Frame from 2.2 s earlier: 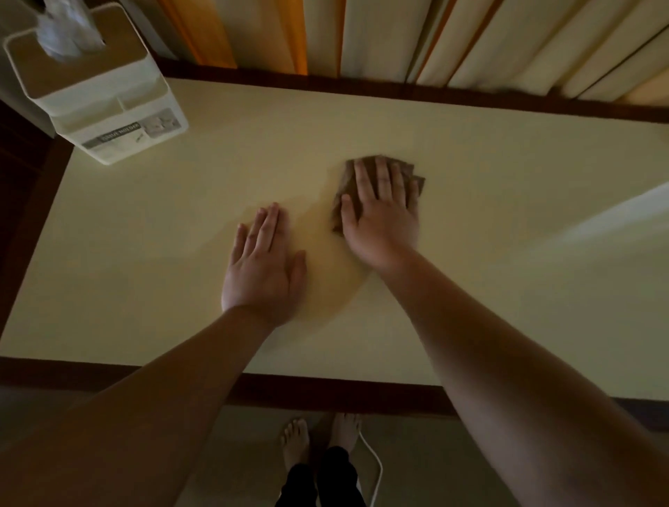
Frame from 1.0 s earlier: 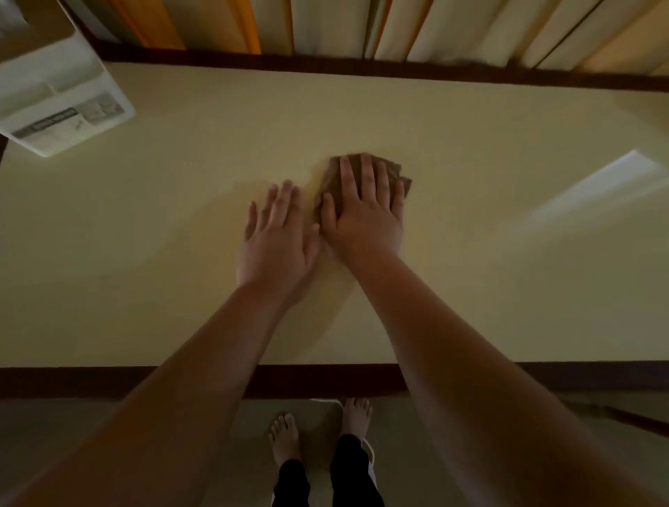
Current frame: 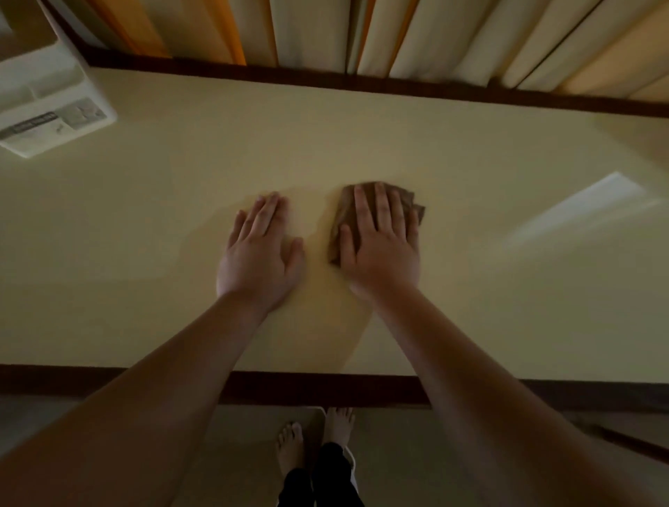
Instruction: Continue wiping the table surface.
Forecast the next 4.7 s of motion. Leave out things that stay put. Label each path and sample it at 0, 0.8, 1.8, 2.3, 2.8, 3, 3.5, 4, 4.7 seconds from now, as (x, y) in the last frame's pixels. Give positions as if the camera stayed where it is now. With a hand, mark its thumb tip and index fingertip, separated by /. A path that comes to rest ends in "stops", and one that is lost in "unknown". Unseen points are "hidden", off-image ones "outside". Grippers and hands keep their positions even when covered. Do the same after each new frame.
folded brown cloth: (375, 223) (412, 273) (415, 136) (443, 278) (477, 320) (485, 266) (493, 134) (525, 200) (585, 309)
left hand: (297, 239)/(282, 197) (295, 242)/(286, 202) (374, 239)/(358, 198) (377, 242)/(359, 198) (375, 242)/(358, 199) (377, 243)/(356, 206) (441, 254)/(421, 212) stops
right hand: (347, 228)/(363, 189) (380, 274)/(402, 233) (393, 138)/(403, 108) (418, 283)/(419, 241) (450, 327)/(451, 280) (460, 272)/(463, 230) (472, 133)/(479, 104) (499, 204)/(504, 170) (555, 312)/(565, 269)

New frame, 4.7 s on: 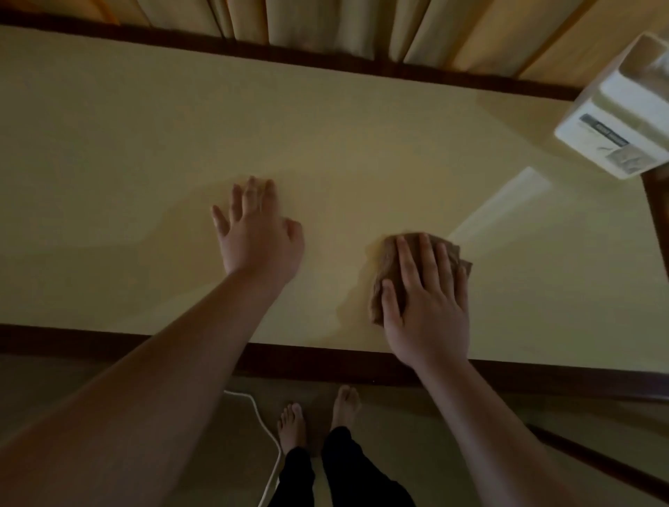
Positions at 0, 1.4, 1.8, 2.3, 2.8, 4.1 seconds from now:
folded brown cloth: (420, 279) (455, 237) (481, 311) (501, 170) (509, 118) (564, 199)
left hand: (285, 218)/(263, 178) (355, 227)/(332, 184) (355, 229)/(331, 187) (458, 233)/(436, 188) (460, 233)/(437, 185) (523, 249)/(494, 201)
right hand: (389, 282)/(407, 239) (425, 242)/(439, 201) (449, 314)/(462, 268) (473, 170)/(486, 137) (486, 116)/(497, 86) (542, 202)/(545, 167)

